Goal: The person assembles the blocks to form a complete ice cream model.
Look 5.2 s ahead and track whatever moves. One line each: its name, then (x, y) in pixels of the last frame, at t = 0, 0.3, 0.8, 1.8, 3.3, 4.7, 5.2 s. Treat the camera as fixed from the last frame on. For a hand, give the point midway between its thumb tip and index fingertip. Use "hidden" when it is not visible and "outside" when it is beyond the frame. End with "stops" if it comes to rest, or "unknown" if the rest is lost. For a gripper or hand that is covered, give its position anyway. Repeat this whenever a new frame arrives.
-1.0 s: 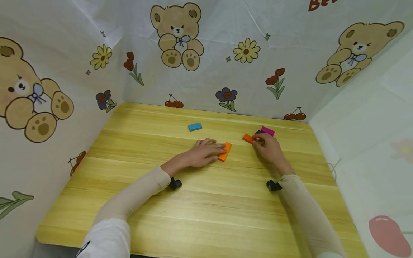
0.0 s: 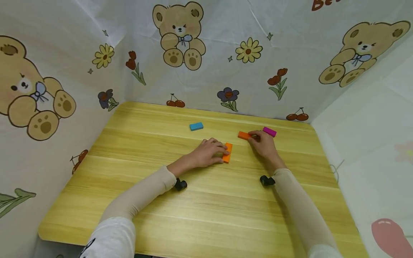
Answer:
short dark orange block: (245, 136) (242, 135) (234, 132) (229, 131) (229, 134) (229, 140) (229, 141)
left hand: (229, 158) (230, 158) (231, 159) (227, 131) (228, 133) (227, 139) (227, 141)
right hand: (252, 136) (249, 134) (241, 132) (236, 130) (237, 134) (236, 140) (243, 136)

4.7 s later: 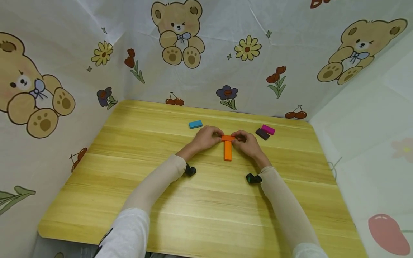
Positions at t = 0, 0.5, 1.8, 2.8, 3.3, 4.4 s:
dark brown block: (263, 134) (263, 134) (257, 132) (246, 128) (237, 127) (227, 126)
left hand: (226, 137) (226, 139) (231, 151) stops
right hand: (235, 138) (242, 134) (264, 132) (253, 128) (244, 126) (234, 126)

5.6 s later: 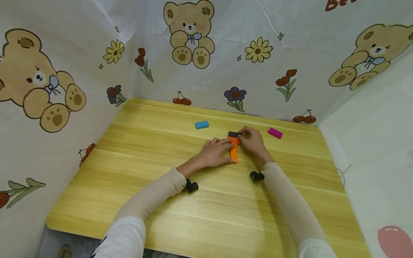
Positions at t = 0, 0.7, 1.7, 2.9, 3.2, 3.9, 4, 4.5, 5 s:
magenta block: (276, 133) hidden (275, 132) (267, 130) (264, 129) (254, 126) (252, 126) (244, 124) (237, 123)
right hand: (241, 135) (265, 131) (282, 133) (275, 129) (272, 128) (261, 126) (260, 125) (252, 124) (243, 123)

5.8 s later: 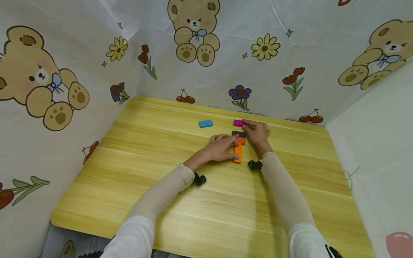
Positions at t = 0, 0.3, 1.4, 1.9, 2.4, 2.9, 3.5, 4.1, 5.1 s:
left hand: (242, 146) (242, 146) (241, 146) (241, 145) (243, 146) (229, 137) (203, 124) (204, 124) (206, 118)
right hand: (246, 122) (247, 123) (247, 125) (246, 128) (242, 142) (243, 143) unknown

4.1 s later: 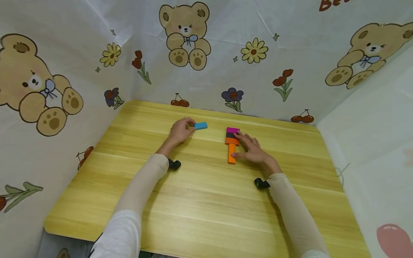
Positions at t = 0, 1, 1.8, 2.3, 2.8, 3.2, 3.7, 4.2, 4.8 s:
light blue block: (201, 125) (203, 120) (205, 119) (212, 120) (218, 120) (222, 120) (227, 120) (234, 122) (235, 122)
left hand: (198, 126) (200, 120) (202, 119) (210, 119) (216, 119) (220, 119) (225, 119) (231, 120) (232, 116)

